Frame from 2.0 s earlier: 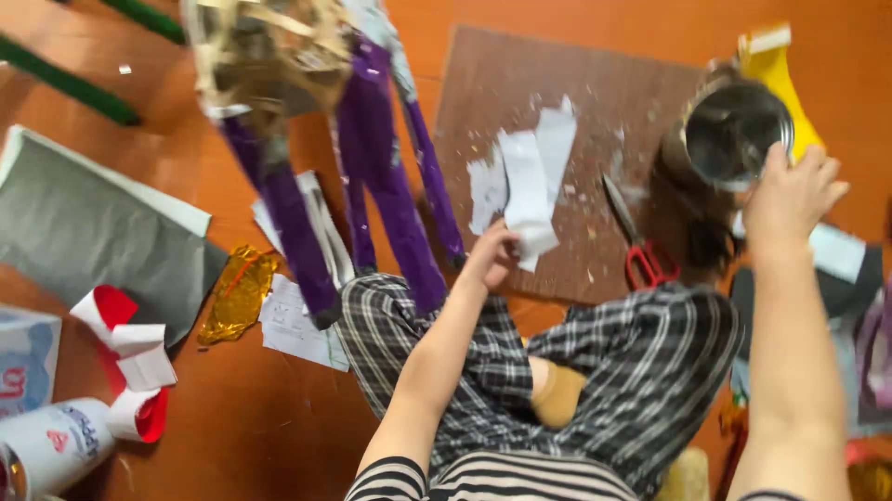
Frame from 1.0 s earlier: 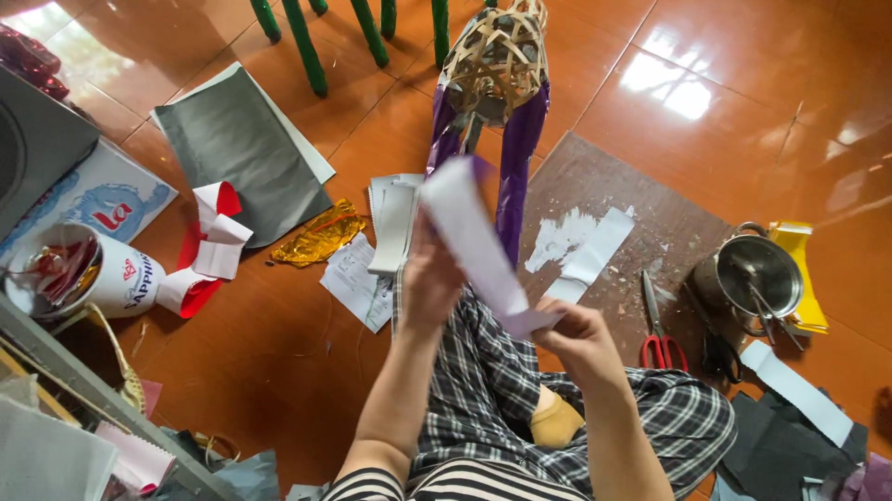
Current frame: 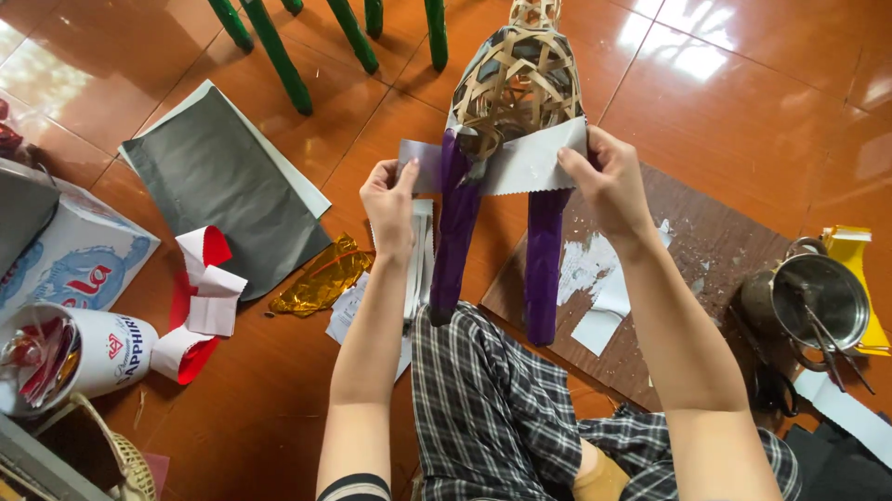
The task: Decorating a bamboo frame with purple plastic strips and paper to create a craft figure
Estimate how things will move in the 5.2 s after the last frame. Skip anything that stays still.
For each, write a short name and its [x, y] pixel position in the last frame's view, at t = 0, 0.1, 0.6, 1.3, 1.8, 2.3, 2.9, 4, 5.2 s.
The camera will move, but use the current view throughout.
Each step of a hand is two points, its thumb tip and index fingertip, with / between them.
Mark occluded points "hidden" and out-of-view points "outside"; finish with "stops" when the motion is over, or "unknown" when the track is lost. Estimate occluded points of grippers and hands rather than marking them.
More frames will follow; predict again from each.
bamboo animal frame with purple legs: [509, 146] [509, 146] [509, 146] [539, 149] [546, 147] [548, 154] [554, 157] [562, 166] [555, 159]
purple strip with white backing: [505, 163] [507, 167] [512, 170] [498, 142] [497, 132] [496, 140] [512, 145] [507, 147] hidden
left hand: [415, 155]/[414, 163] [428, 164]/[427, 172] [493, 185]/[488, 173] [516, 172]/[491, 150] [480, 130]/[481, 141] [479, 128]/[481, 140] [487, 130]/[518, 160] [482, 130]/[520, 157] [478, 372]/[487, 318]
right hand: [560, 151]/[558, 160] [552, 161]/[555, 168] [539, 172]/[555, 181] [505, 123]/[512, 144] [518, 142]/[564, 80] [504, 125]/[570, 78] [548, 130]/[573, 106] [520, 96]/[523, 76] [681, 264]/[698, 251]

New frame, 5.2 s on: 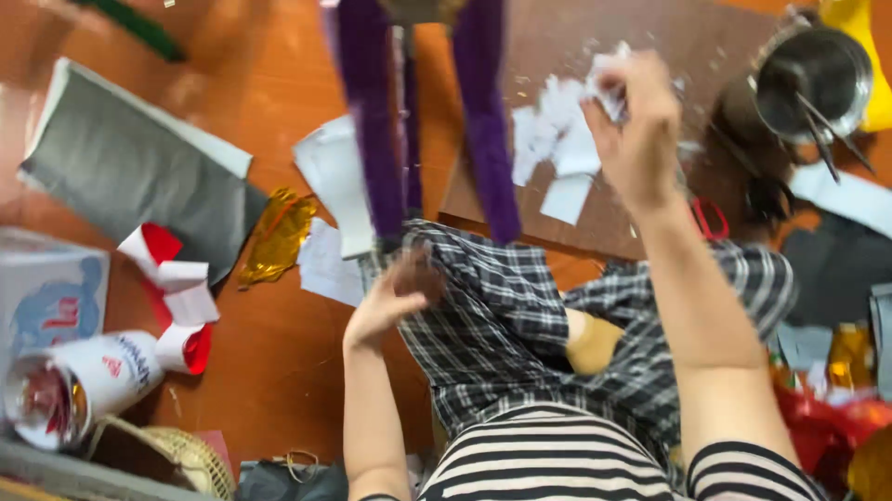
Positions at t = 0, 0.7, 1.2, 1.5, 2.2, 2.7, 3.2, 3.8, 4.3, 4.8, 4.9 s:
purple strip with white backing: [576, 164] [590, 146] [578, 149] [558, 160] [547, 158] [544, 158] [546, 159] [551, 147] [555, 144] stops
wooden glue brush sticks: [822, 131] [779, 128] [759, 118] [746, 163] [561, 126] [582, 136] [575, 104] [560, 245] [674, 197] [794, 118] [794, 118]
left hand: [427, 305]/[424, 244] [563, 200]/[539, 191] [553, 205]/[556, 199] [540, 201]/[539, 202] [543, 223]/[540, 215] [537, 223]/[535, 212] [534, 224]/[540, 218] [532, 187]/[540, 183] [535, 183]/[544, 176] [529, 187]/[537, 188] [532, 189]/[542, 189]
right hand: [587, 102]/[596, 79] [787, 142]/[839, 120] [781, 146]/[780, 145] [773, 193]/[752, 172] [580, 183]/[579, 143] [587, 190]/[586, 149] [583, 158]/[592, 123] [586, 304]/[578, 269] [675, 273]/[676, 236] [742, 237]/[718, 247] outside/[843, 403]

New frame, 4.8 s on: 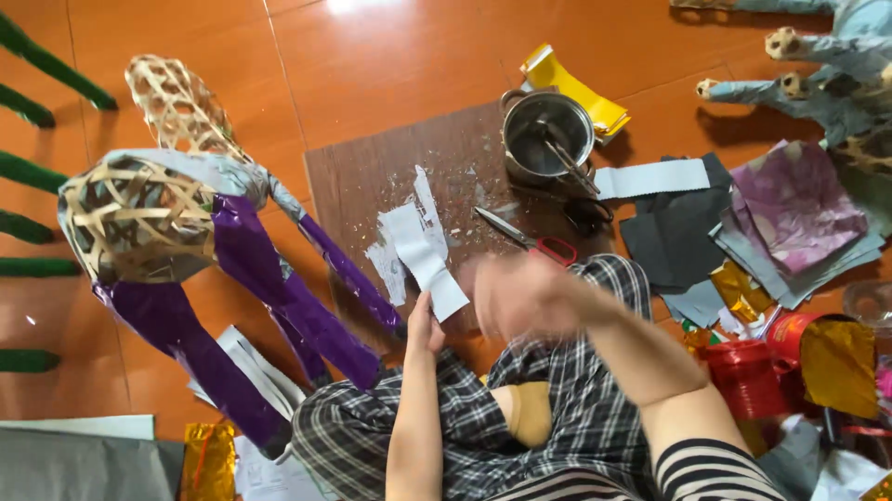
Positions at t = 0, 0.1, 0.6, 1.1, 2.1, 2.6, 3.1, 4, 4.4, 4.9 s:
bamboo animal frame with purple legs: [202, 257] [202, 257] [202, 257] [202, 257] [200, 300] [281, 307] [304, 285] [279, 310] stops
purple strip with white backing: [422, 260] [422, 255] [420, 254] [447, 277] [498, 324] [457, 321] [393, 323] [297, 356] [307, 358] [308, 345]
left hand: [424, 288]/[433, 284] [427, 289]/[437, 282] [424, 280]/[433, 278] [430, 287]/[426, 264] [306, 367]/[307, 324] [436, 414]/[363, 371] [351, 331]/[404, 304] [299, 362]/[321, 330] [287, 376]/[288, 327] [326, 347]/[286, 317]
right hand: [526, 320]/[524, 327] [668, 488]/[619, 458] outside outside [508, 321]/[507, 317] [461, 322]/[456, 318] [405, 330]/[396, 328] [322, 352]/[331, 355] [351, 370]/[323, 343] [382, 300]/[355, 291]

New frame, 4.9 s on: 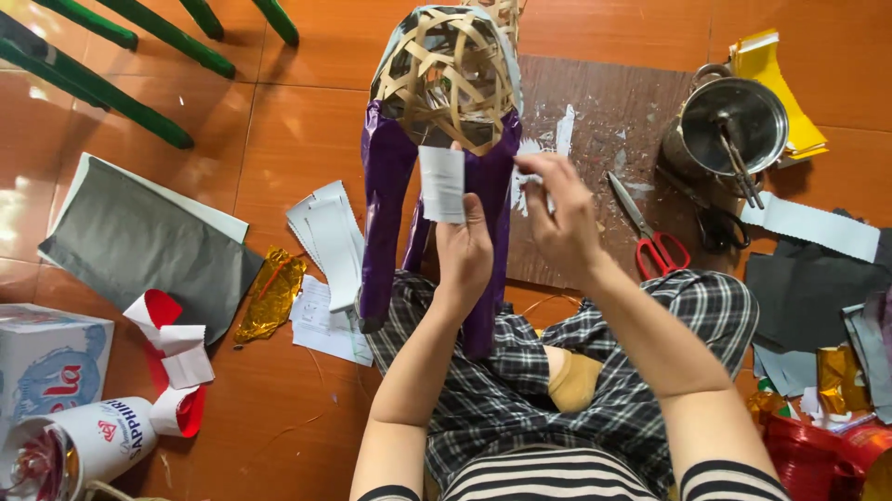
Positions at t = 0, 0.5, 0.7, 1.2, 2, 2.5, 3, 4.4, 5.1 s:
bamboo animal frame with purple legs: [443, 146] [443, 146] [443, 146] [433, 137] [422, 132] [431, 134] [440, 148] [392, 156] [392, 156]
purple strip with white backing: [453, 184] [493, 152] [501, 150] [487, 155] hidden hidden hidden hidden hidden
purple strip with white backing: hidden hidden hidden hidden hidden hidden hidden [339, 253] [406, 390]
red-handled scissors: [649, 237] [649, 237] [649, 237] [649, 237] [649, 237] [649, 237] [649, 237] [639, 237] [582, 322]
left hand: [477, 187]/[453, 147] [492, 180]/[509, 126] [516, 202]/[485, 150] [537, 282]/[463, 221] [455, 301]/[445, 253] [401, 291]/[391, 239] [401, 310]/[408, 275] [321, 228]/[323, 219] [406, 385]/[389, 366]
right hand: [530, 180]/[512, 159] [514, 149]/[509, 153] [519, 140]/[513, 153] [514, 130]/[477, 141] [517, 197]/[487, 187] [462, 290]/[492, 225] [528, 143]/[505, 113] [638, 258]/[648, 227] [548, 355]/[565, 305]

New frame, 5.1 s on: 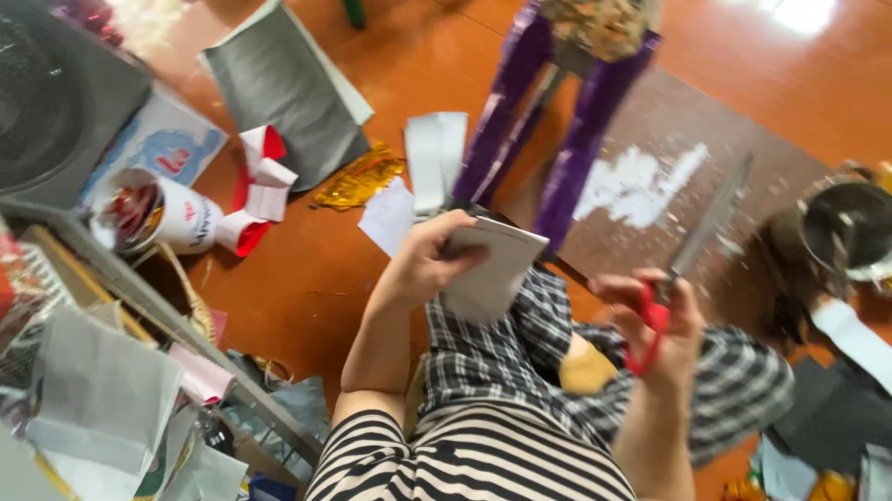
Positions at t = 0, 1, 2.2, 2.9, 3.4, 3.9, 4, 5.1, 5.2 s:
purple strip with white backing: [491, 264] [598, 290] [598, 324] [594, 313] [566, 310] [555, 319] [553, 315] [626, 241] [630, 241]
red-handled scissors: [669, 283] [729, 324] [689, 370] [539, 385] [647, 406] [646, 369] [640, 365] [755, 255] [755, 255]
metal glue pot: [836, 234] [836, 234] [836, 234] [836, 234] [836, 234] [836, 234] [836, 234] [869, 224] [880, 216]
left hand: [491, 262]/[489, 237] [601, 298]/[617, 250] [601, 327]/[635, 302] [615, 275]/[634, 289] [598, 298]/[607, 278] [584, 311]/[596, 311] [586, 301]/[597, 304] [612, 260]/[604, 240] [613, 259]/[604, 236]
right hand: [611, 309]/[649, 276] [656, 326]/[692, 310] [641, 386]/[661, 350] [553, 395]/[549, 362] [664, 444]/[602, 396] [690, 393]/[614, 373] [667, 370]/[616, 370] [787, 239]/[797, 230] [811, 226]/[814, 214]

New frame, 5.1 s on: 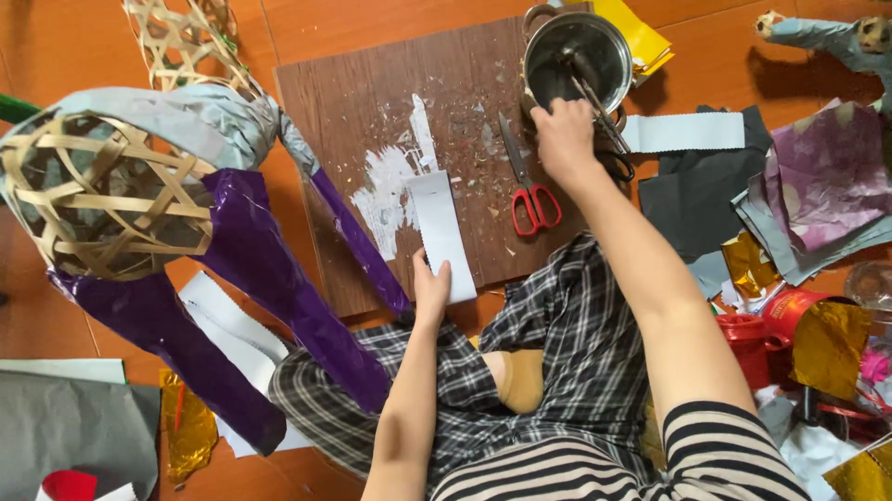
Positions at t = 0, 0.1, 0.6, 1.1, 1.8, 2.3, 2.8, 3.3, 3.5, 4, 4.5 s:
purple strip with white backing: [442, 234] [444, 231] [442, 226] [440, 228] [432, 225] [437, 224] [430, 225] [416, 222] [413, 222] [433, 231] [438, 236]
wooden glue brush sticks: [595, 106] [595, 106] [595, 106] [595, 106] [558, 107] [453, 227] [433, 249] [453, 273] [474, 301] [454, 255] [426, 209]
metal glue pot: [576, 68] [576, 61] [550, 85] [543, 111] stops
left hand: [448, 263]/[426, 248] [448, 262]/[423, 246] [443, 263]/[423, 246] [439, 265]/[424, 247] [434, 260]/[423, 246] [447, 259]/[423, 245] [442, 260]/[440, 253] [433, 254]/[437, 252] [428, 253]/[431, 253] [447, 266]/[450, 265] [443, 267]/[445, 266]
right hand: [538, 124]/[537, 113] [543, 108]/[536, 97] [537, 135]/[517, 123] [498, 152]/[487, 143] [572, 136]/[575, 104] [506, 258]/[493, 235] [484, 287]/[469, 257] [508, 322]/[489, 292] [526, 352]/[504, 321] [508, 300]/[485, 273] [470, 258]/[452, 233]

